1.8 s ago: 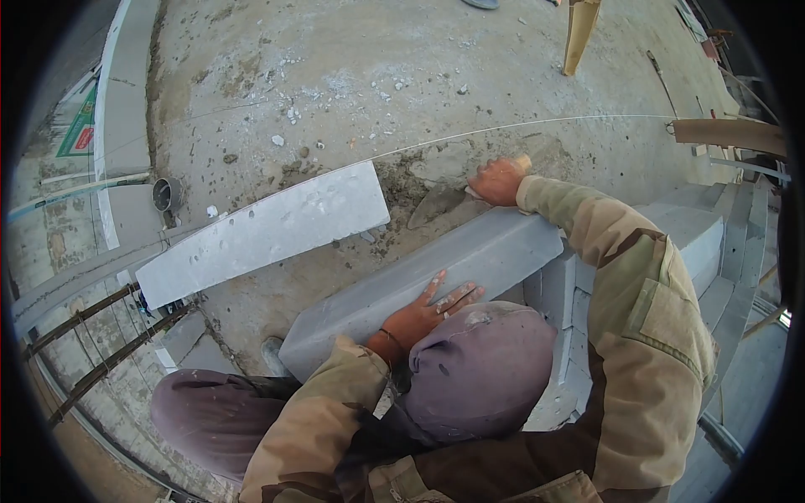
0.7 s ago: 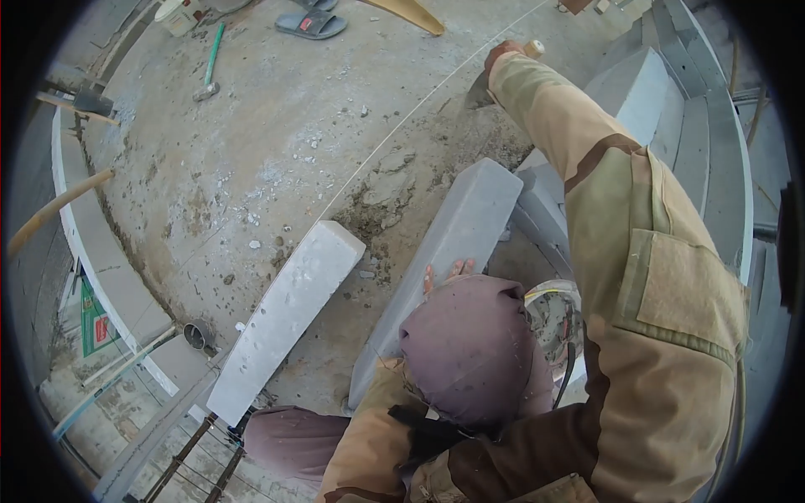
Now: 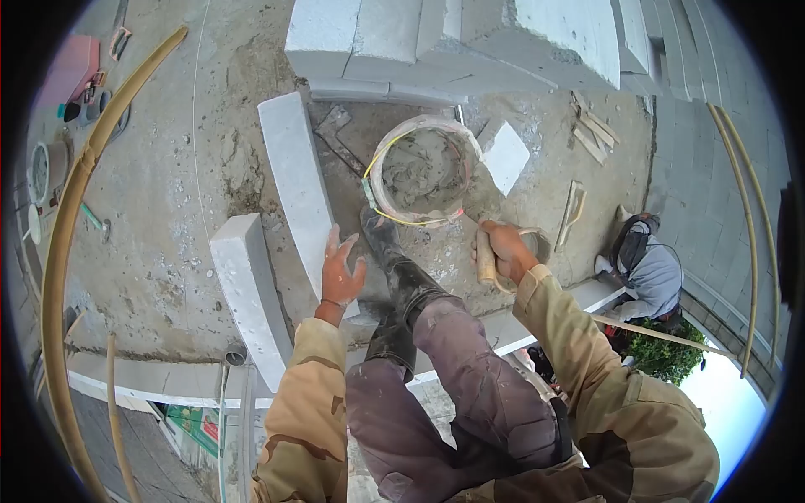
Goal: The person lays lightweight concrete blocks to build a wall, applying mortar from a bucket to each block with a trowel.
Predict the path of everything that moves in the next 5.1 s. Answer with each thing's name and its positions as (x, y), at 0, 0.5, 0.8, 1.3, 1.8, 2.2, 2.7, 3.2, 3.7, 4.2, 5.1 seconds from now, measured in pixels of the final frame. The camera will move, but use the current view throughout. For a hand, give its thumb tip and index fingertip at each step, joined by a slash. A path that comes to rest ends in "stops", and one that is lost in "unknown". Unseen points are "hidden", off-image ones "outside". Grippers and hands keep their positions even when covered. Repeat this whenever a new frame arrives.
masonry trowel with wooden handle: (483, 209) (444, 168) (405, 186) (406, 189) (255, 157) (234, 140) (237, 137) (231, 152) (249, 185) (233, 116) (257, 189)
left hand: (361, 261)/(356, 235) (397, 173)/(372, 156) (394, 229)/(395, 224) (391, 243)/(397, 231) (338, 301)/(338, 290) (317, 280)/(330, 267) (303, 260)/(317, 247) (302, 257)/(313, 244) (330, 273)/(345, 261) (316, 240)/(325, 233) (351, 286)/(360, 276)
right hand: (480, 216)/(475, 231) (432, 170)/(435, 186) (393, 186)/(401, 197) (403, 198)/(401, 206) (241, 206)/(249, 197) (222, 168)/(236, 157) (231, 154)/(243, 157) (232, 159)/(237, 174) (253, 196)/(260, 208) (232, 132)/(245, 137) (259, 202)/(268, 215)

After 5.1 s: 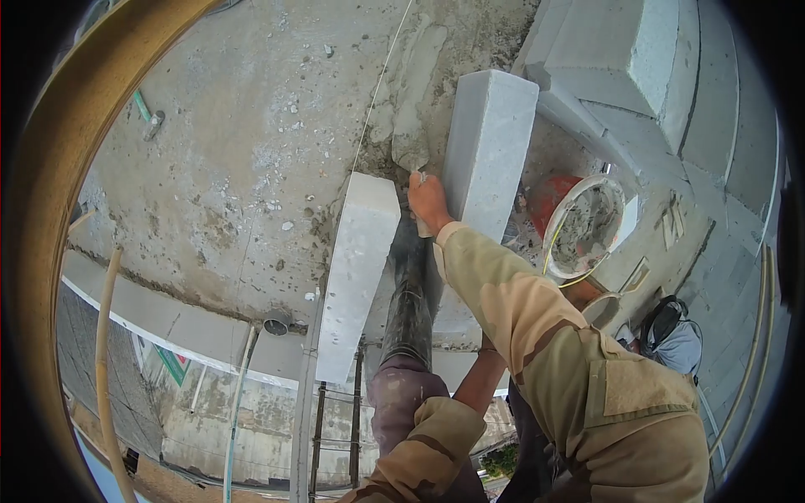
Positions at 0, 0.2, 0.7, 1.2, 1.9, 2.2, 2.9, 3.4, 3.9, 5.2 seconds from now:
masonry trowel with wooden handle: (411, 156) (412, 180) (558, 252) (603, 223) (578, 263) (600, 258) (436, 4) (463, 13) (436, 12) (443, 16)
red mortar bucket with yellow handle: (581, 225) (581, 225) (581, 225) (581, 225) (606, 230) (609, 208) stops
left hand: (492, 310)/(501, 301) (482, 332)/(492, 321) (505, 315)/(503, 309) (546, 282)/(522, 251) (557, 301)/(554, 261) (533, 305)/(527, 280) (521, 254)/(529, 244) (528, 244)/(539, 236) (539, 243)/(546, 241) (540, 232)/(542, 228)
right hand: (411, 174)/(410, 192) (408, 195)/(410, 211) (569, 307)/(557, 312) (595, 250)/(599, 248) (576, 268)/(568, 271) (594, 290)/(590, 296) (410, 33)/(431, 30) (444, 32)/(450, 46) (429, 28)/(430, 45) (472, 21)/(482, 26)

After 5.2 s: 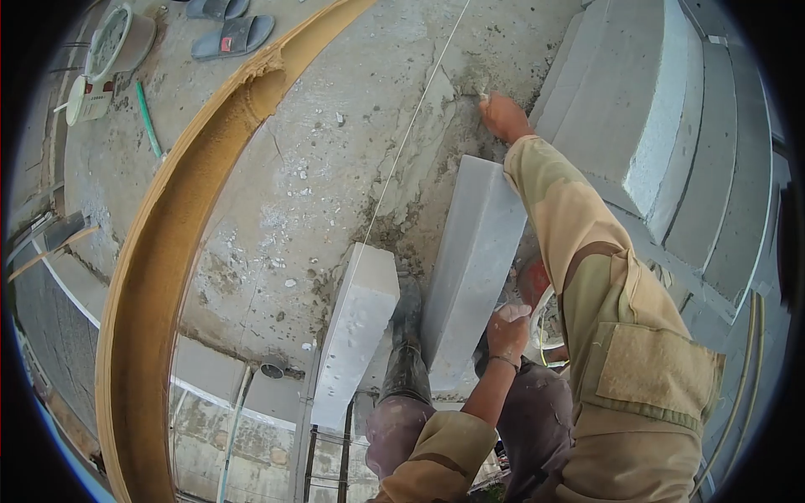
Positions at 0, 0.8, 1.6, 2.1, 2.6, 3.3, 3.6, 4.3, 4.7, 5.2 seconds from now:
masonry trowel with wooden handle: (453, 92) (433, 118) (409, 248) (471, 330) (599, 309) (558, 335) (564, 338) (496, 50) (476, 70) (453, 78)
red mortar bucket with yellow handle: (541, 296) (541, 296) (541, 296) (541, 296) (541, 296) (567, 306) (571, 308) (555, 309) stops
left hand: (524, 313)/(527, 309) (523, 329)/(527, 324) (441, 375)/(443, 364) (492, 385)/(493, 376) (533, 357)/(524, 324) (540, 368)/(537, 329) (531, 366)/(527, 334) (513, 327)/(518, 315) (517, 323)/(518, 312) (519, 306)/(527, 300)
right hand: (481, 100)/(489, 103) (428, 138)/(426, 148) (406, 275)/(414, 276) (487, 362)/(482, 373) (596, 340)/(603, 335) (552, 351)/(556, 344) (559, 359)/(559, 356) (463, 80)/(481, 79) (472, 86)/(469, 98) (446, 92)/(441, 110)

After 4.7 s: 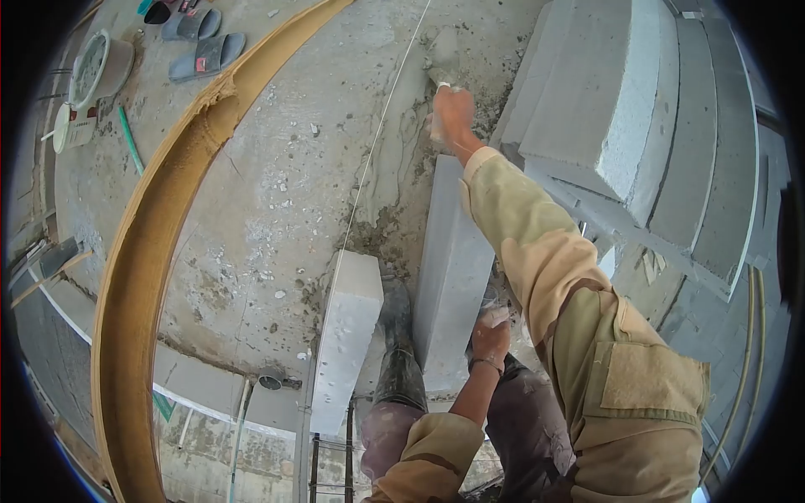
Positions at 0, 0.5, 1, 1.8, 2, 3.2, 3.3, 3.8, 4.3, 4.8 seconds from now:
masonry trowel with wooden handle: (444, 69) (422, 79) (439, 60) (417, 100) (407, 118) (423, 106) (427, 103) (435, 106) (455, 50) (438, 56)
left hand: (505, 318)/(505, 307) (505, 301)/(513, 295) (509, 308)/(510, 298) (508, 316)/(511, 301) (508, 318)/(511, 303) (511, 314)/(514, 302) (508, 311)/(512, 301) (505, 311)/(509, 295) (511, 289)/(514, 271) (524, 290)/(528, 277)
right hand: (440, 86)/(439, 98) (416, 94)/(413, 112) (445, 75)/(451, 95) (445, 108)/(460, 99) (439, 124)/(447, 110) (447, 120)/(457, 120) (449, 119)/(459, 117) (451, 127)/(456, 119) (468, 65)/(477, 63) (440, 72)/(449, 79)

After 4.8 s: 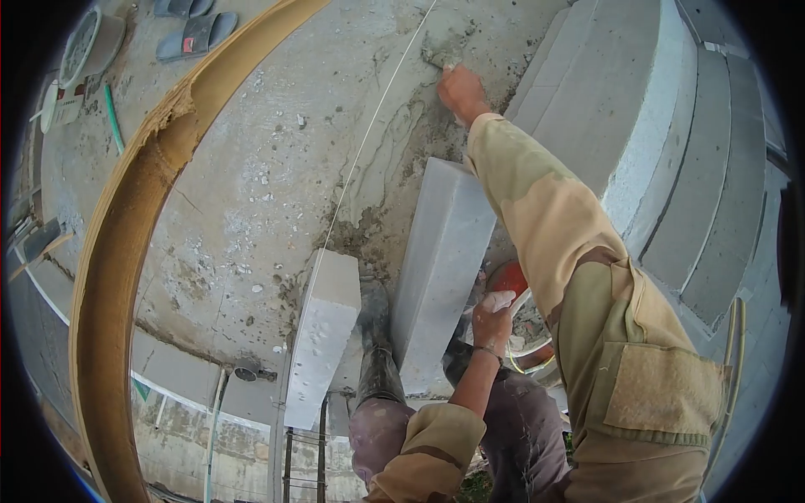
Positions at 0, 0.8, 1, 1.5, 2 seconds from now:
masonry trowel with wooden handle: (440, 53) (446, 61) (436, 77) (455, 36) (437, 75)
left hand: (505, 308)/(511, 295) (501, 318)/(507, 302) (495, 323)/(503, 306) (492, 308)/(500, 293) (491, 314)/(497, 299)
right hand: (441, 70)/(450, 77) (457, 76)/(460, 100) (440, 95)/(450, 115) (463, 54)/(470, 70) (462, 87)/(474, 91)

